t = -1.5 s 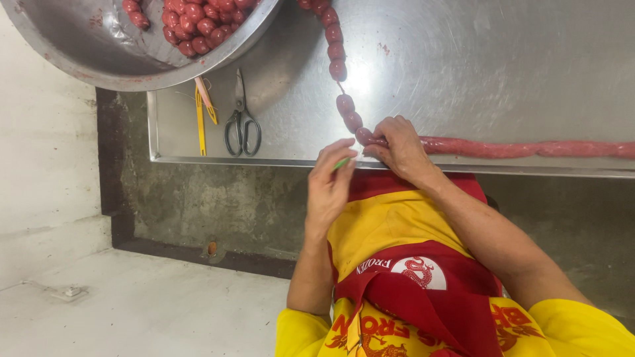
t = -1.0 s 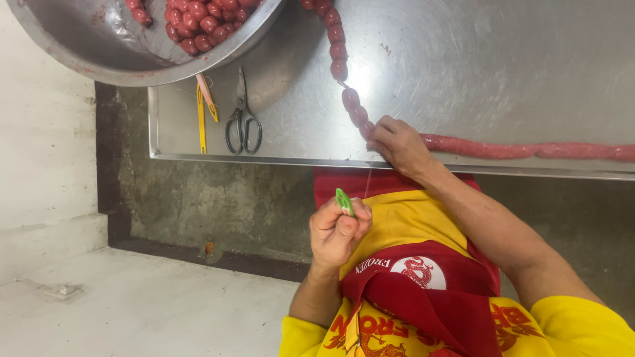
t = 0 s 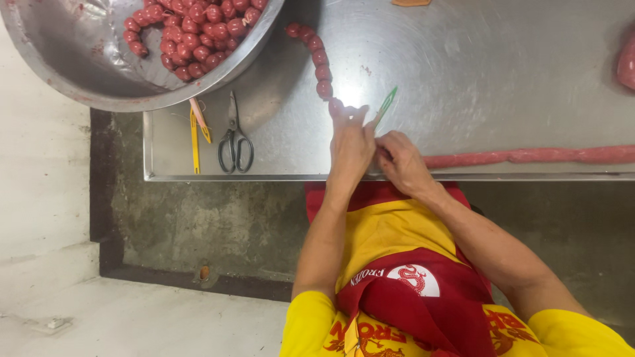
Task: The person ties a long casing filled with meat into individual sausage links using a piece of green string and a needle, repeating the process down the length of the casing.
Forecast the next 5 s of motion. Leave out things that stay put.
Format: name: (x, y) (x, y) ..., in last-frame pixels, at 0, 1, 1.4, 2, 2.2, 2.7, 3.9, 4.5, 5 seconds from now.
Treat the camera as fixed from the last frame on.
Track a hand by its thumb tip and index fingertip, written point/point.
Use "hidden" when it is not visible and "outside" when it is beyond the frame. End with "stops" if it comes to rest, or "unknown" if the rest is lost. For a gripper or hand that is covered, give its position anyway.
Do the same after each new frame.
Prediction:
green netting needle with string: (380, 113) (334, 150) (335, 138) (398, 128) (474, 175) (384, 156) (290, 222) (318, 187) (399, 126)
long meat-filled casing: (521, 156) (504, 154) (502, 158) (507, 157) (512, 160) (510, 154) (510, 153) (524, 159) (519, 168)
left hand: (371, 128)/(365, 114) (337, 167)/(335, 149) (339, 142)/(311, 119) (384, 141)/(391, 128) (443, 169)/(461, 153) (365, 169)/(372, 149) (318, 213)/(326, 196) (310, 211)/(306, 202) (345, 100)/(332, 83)
right hand: (378, 156)/(375, 143) (376, 170)/(370, 151) (378, 169)/(372, 152) (380, 173)/(374, 159) (378, 175)/(372, 154) (383, 175)/(374, 165) (368, 151)/(370, 147) (407, 164)/(415, 150) (360, 160)/(363, 150)

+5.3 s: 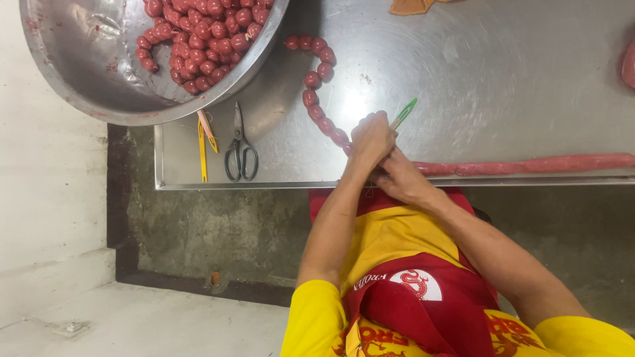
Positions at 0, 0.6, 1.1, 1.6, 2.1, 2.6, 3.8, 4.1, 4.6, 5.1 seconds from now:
green netting needle with string: (396, 122) (360, 166) (316, 152) (235, 331) (184, 345) (367, 170) (360, 169) (369, 153) (319, 268) (207, 266)
chain of tied sausage links: (311, 98) (320, 105) (322, 106) (319, 107) (316, 109) (316, 95) (317, 97) stops
long meat-filled casing: (516, 167) (512, 167) (506, 164) (500, 162) (505, 176) (522, 163) (519, 157) (522, 164) (520, 156) (524, 162)
left hand: (395, 130)/(384, 124) (345, 172)/(350, 166) (325, 155)/(329, 151) (249, 343)/(281, 325) (219, 322)/(239, 297) (359, 182)/(358, 165) (344, 174)/(345, 165) (372, 163)/(371, 153) (347, 293)/(357, 293) (232, 267)/(243, 250)
right hand: (373, 174)/(364, 150) (389, 162)/(380, 151) (368, 171)/(375, 155) (364, 172)/(371, 162) (366, 163)/(370, 158) (391, 157)/(391, 146) (392, 178)/(383, 164) (386, 177)/(388, 160) (387, 169)/(394, 157) (394, 152)/(404, 149)

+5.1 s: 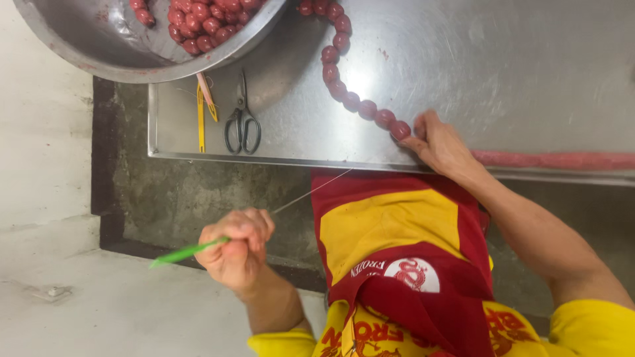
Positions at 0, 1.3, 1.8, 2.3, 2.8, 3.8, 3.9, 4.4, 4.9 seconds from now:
green netting needle with string: (206, 247) (180, 186) (147, 242) (390, 124) (381, 136) (195, 135) (191, 152) (361, 192) (413, 150)
chain of tied sausage links: (331, 74) (337, 83) (337, 99) (334, 77) (341, 60) (349, 79) (349, 80) (345, 77) (343, 75)
long meat-filled casing: (536, 160) (551, 161) (550, 174) (560, 166) (549, 162) stops
left hand: (232, 248)/(245, 231) (198, 182)/(221, 190) (163, 236)/(183, 229) (392, 123)/(397, 114) (373, 137)/(376, 133) (195, 145)/(210, 128) (186, 160)/(202, 145) (356, 198)/(362, 191) (403, 152)/(402, 130)
right hand: (403, 140)/(413, 138) (410, 141)/(407, 142) (423, 121)/(425, 122) (407, 142)/(398, 150) (419, 120)/(399, 127) (399, 141)/(393, 152) (399, 139)/(394, 150) (407, 131)/(403, 136) (398, 142)/(396, 132)

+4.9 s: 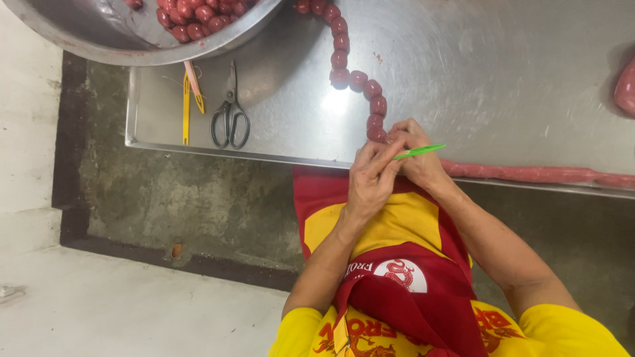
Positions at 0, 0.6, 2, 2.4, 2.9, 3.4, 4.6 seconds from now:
green netting needle with string: (407, 154) (336, 180) (389, 207) (397, 126) (444, 236) (371, 205) (284, 188)
chain of tied sausage links: (340, 78) (340, 79) (335, 46) (340, 61) (342, 75) (339, 62) (328, 83)
long meat-filled casing: (526, 174) (542, 177) (557, 165) (567, 175) (592, 189) (581, 184) (526, 183)
left hand: (397, 155)/(398, 134) (334, 182)/(332, 173) (385, 179)/(388, 171) (407, 116)/(411, 99) (451, 195)/(450, 190) (376, 158)/(385, 157) (318, 135)/(321, 142)
right hand: (388, 148)/(387, 138) (413, 128)/(408, 136) (418, 114)/(413, 114) (418, 123)/(416, 127) (430, 134)/(419, 141) (437, 122)/(433, 122) (402, 137)/(411, 139)

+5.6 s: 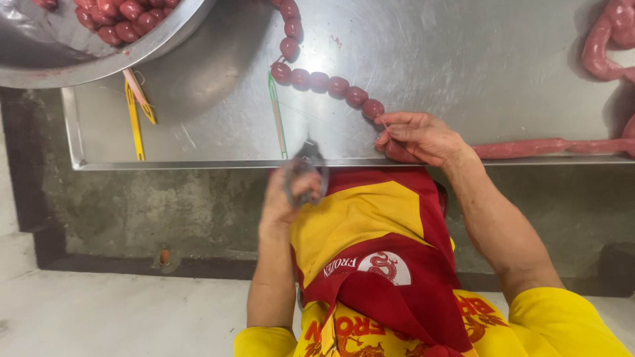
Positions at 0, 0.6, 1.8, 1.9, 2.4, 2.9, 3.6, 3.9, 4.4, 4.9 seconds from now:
green netting needle with string: (278, 116) (278, 116) (278, 116) (278, 116) (278, 116) (278, 116) (278, 116) (278, 116) (312, 77) hidden
black-handled scissors: (308, 171) (342, 174) (250, 98) stops
chain of tied sausage links: (282, 72) (310, 72) hidden hidden hidden hidden hidden hidden hidden hidden
long meat-filled casing: (526, 148) (519, 181) (483, 170) (483, 170) (502, 167) (446, 154) (405, 143) (451, 139) (455, 140) (476, 143)
left hand: (310, 178)/(304, 150) (348, 194)/(355, 158) (258, 118)/(240, 94) (259, 118)/(240, 94) (410, 156)/(416, 140) (357, 137)/(345, 125) (518, 166)/(519, 144) (359, 86)/(356, 75) (318, 112)/(301, 84) (309, 60)/(312, 49)
right hand: (395, 128)/(381, 121) (415, 144)/(409, 108) unknown

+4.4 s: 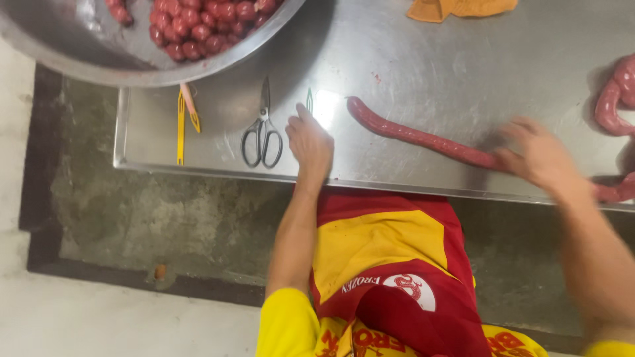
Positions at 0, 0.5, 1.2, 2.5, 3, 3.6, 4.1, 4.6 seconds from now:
green netting needle with string: (310, 124) (292, 85) (247, 152) (301, 162) (453, 114) (350, 111) (310, 190) (336, 131)
long meat-filled casing: (456, 151) (475, 162) (459, 147) (484, 161) (474, 165) (477, 154) (481, 160) (501, 164)
left hand: (319, 133)/(301, 107) (307, 91)/(309, 80) (279, 150)/(282, 144) (306, 157)/(312, 162) (422, 127)/(425, 114) (350, 123)/(347, 113) (318, 190)/(328, 183) (337, 134)/(334, 135)
right hand: (507, 155)/(508, 128) (333, 100)/(330, 100) (339, 103)/(344, 98) (370, 126)/(373, 114) (374, 152)/(368, 132) (362, 143)/(372, 127) (361, 140)/(367, 130) (383, 148)/(389, 133)

